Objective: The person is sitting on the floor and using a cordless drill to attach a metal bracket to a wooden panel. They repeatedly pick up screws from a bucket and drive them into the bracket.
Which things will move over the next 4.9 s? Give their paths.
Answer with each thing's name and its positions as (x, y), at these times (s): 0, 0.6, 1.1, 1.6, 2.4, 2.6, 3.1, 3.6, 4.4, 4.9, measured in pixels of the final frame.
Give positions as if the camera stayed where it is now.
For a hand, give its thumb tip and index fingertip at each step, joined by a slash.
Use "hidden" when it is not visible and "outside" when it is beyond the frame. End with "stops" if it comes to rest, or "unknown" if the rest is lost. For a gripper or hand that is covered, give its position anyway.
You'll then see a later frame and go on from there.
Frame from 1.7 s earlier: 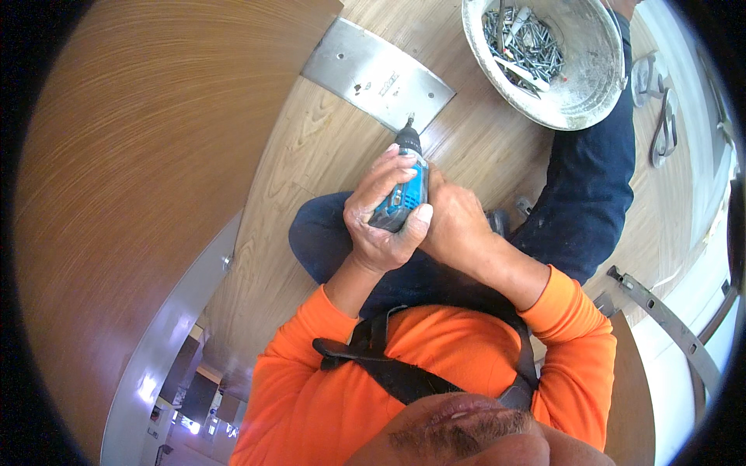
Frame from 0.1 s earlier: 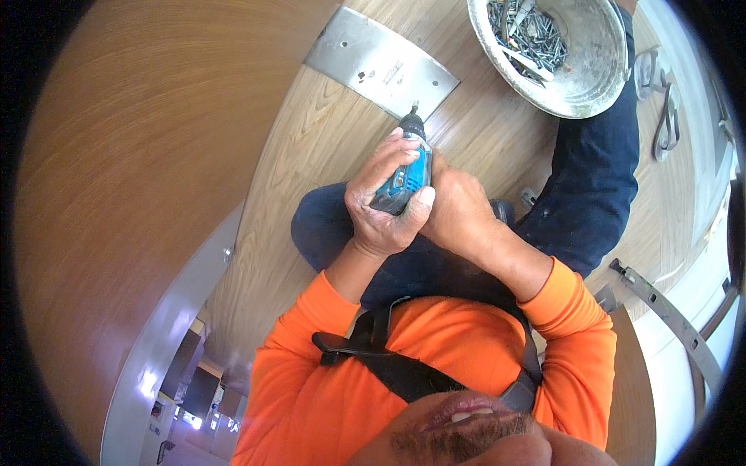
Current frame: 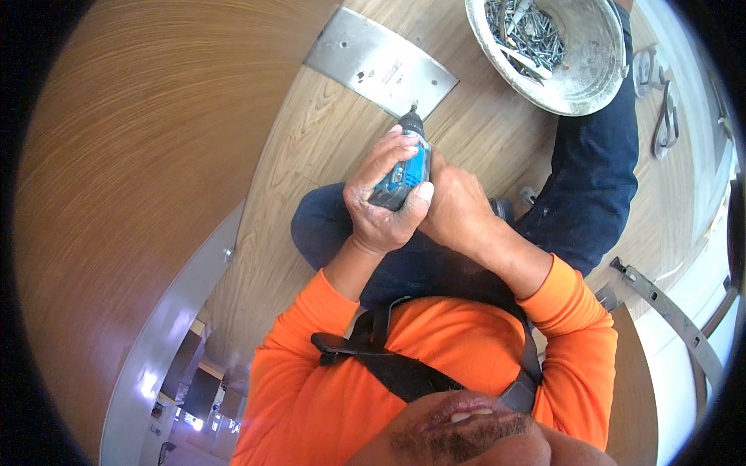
blue and black cordless drill: (404, 170) (402, 166) (401, 166) (517, 191) (536, 197) (538, 196) (539, 194) (537, 192) (534, 189) (492, 155)
small metal screw: (415, 105) (415, 105) (418, 107) (413, 112) (400, 99) (398, 97) (405, 99) (413, 100) (413, 107) (413, 107)
left hand: (426, 188)/(412, 152) (426, 182)/(413, 148) (424, 180)/(412, 142) (378, 110)/(361, 85) (401, 104)/(399, 98) (402, 101)/(384, 97) (413, 102)/(394, 99) (416, 109)/(399, 98) (269, 215)/(258, 216) (288, 243)/(268, 254)
right hand: (419, 201)/(435, 154) (418, 200)/(433, 161) (418, 196)/(430, 163) (483, 205)/(490, 189) (523, 216)/(511, 194) (524, 215)/(511, 194) (521, 211)/(511, 193) (521, 207)/(511, 193) (515, 199)/(504, 183) (468, 178)/(473, 163)

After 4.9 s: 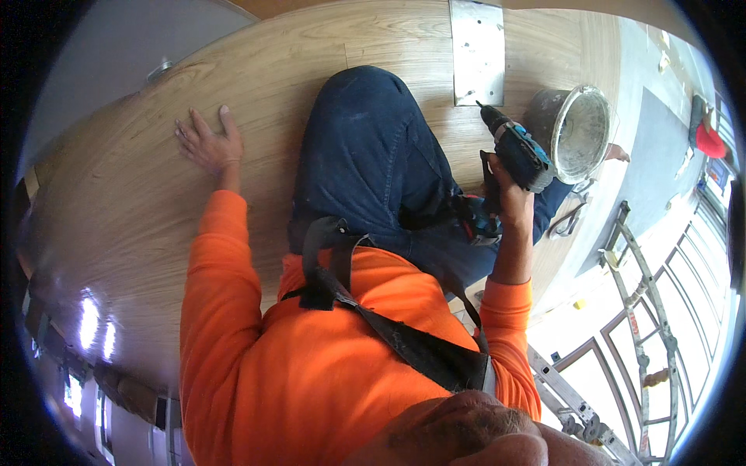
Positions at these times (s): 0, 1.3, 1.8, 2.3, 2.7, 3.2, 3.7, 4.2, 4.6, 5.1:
blue and black cordless drill: (518, 157) (450, 123) (473, 106) (465, 112) (468, 117) (468, 111) (476, 113) (476, 112) (464, 107) (463, 108)
left hand: (226, 108)/(189, 108) (230, 107)/(192, 102) (508, 141)/(499, 75) (482, 112)/(483, 98) (485, 112)/(486, 98) (483, 107)/(484, 95) (486, 113)/(489, 101) (486, 116)/(492, 105) (482, 111)/(484, 101) (480, 111)/(481, 105)
right hand: (491, 159)/(494, 154) (447, 147)/(477, 120) (441, 134)/(465, 114) (444, 139)/(444, 116) (469, 112)/(441, 121) (461, 126)/(445, 121) (474, 124)/(447, 113) (468, 126)/(443, 113) (435, 135)/(453, 109) (436, 140)/(468, 112)

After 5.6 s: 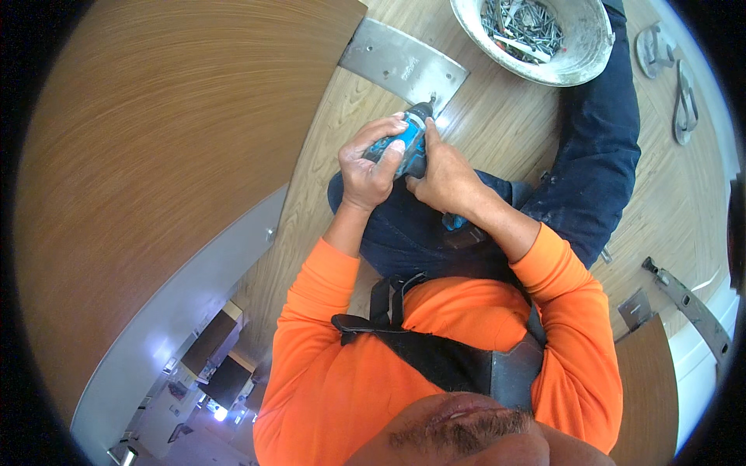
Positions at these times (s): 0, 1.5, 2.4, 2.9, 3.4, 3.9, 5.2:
blue and black cordless drill: (403, 143) (406, 146) (504, 142) (520, 121) (520, 118) (518, 116) (523, 110)
left hand: (398, 145)/(401, 129) (400, 150)/(404, 130) (425, 107)/(411, 88) (423, 100)/(419, 95) (423, 98)/(419, 93) (422, 99)/(418, 93) (395, 93)/(393, 95)
right hand: (417, 183)/(439, 124) (416, 186)/(438, 123) (491, 179)/(482, 154) (506, 162)/(495, 145) (506, 158)/(495, 142) (502, 158)/(491, 139) (512, 148)/(500, 131)

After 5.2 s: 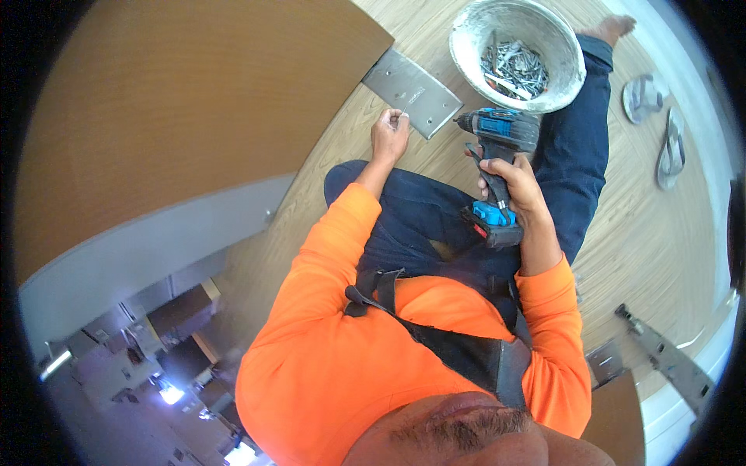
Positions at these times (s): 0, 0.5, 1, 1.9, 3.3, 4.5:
blue and black cordless drill: (499, 133) (508, 131) (504, 134) (497, 132) (497, 139) (467, 150)
left hand: (405, 114)/(404, 116) (420, 114)/(416, 115) (421, 111)/(419, 113) (415, 111)/(413, 114) (505, 74)/(500, 65) (436, 124)/(440, 120)
right hand: (484, 162)/(479, 150) (494, 150)/(483, 142) (482, 155)/(481, 134) (469, 149)/(469, 141) (468, 152)/(468, 149) (447, 172)/(449, 150)

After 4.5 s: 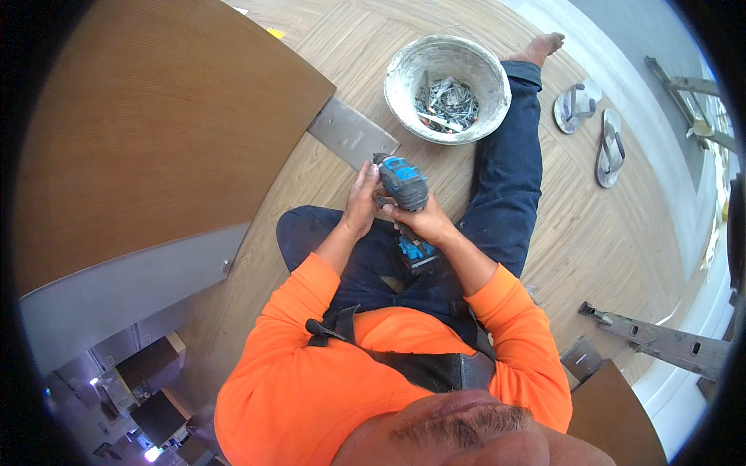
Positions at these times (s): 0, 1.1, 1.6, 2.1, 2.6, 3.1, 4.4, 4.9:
blue and black cordless drill: (403, 186) (350, 259) (363, 259) stops
white bucket of screws: (446, 90) (446, 90) (451, 91) (438, 110) stops
left hand: (372, 165)/(377, 161) (368, 173)/(372, 180) (376, 176)/(379, 179) stops
right hand: (385, 209)/(386, 188) (376, 274)/(357, 233) (457, 150)/(454, 132) (420, 176)/(423, 158) (474, 127)/(475, 129) (475, 129)/(469, 130) (472, 127)/(461, 124) (461, 122)/(458, 126)

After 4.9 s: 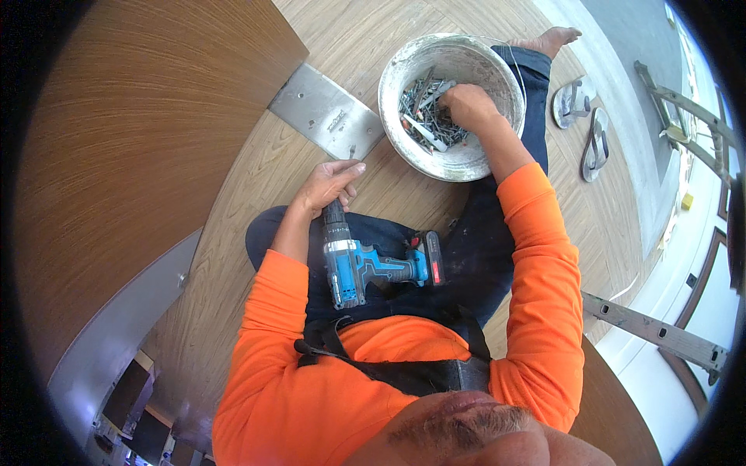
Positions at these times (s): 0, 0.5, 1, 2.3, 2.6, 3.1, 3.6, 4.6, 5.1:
blue and black cordless drill: (350, 264) (352, 263) (352, 259) (351, 312) (350, 300) (358, 284) (449, 256) (433, 206) (413, 183)
small metal screw: hidden (452, 106) (447, 124) (367, 241) (340, 221) (334, 198) (367, 167) (381, 153) (378, 147)
left hand: (363, 166)/(357, 166) (365, 165)/(361, 166) (351, 156)/(342, 149) (359, 230)/(377, 233) (327, 211)/(346, 210) (311, 193)/(316, 184) (347, 171)/(353, 164) (374, 150)/(382, 148) (376, 149)/(387, 146)
right hand: (454, 106)/(448, 109) (454, 110)/(452, 107) (453, 129)/(441, 115) (384, 226)/(367, 240) (369, 324)/(363, 256) (385, 293)/(365, 247) (420, 285)/(422, 259) (411, 227)/(411, 208) (396, 209)/(395, 186)

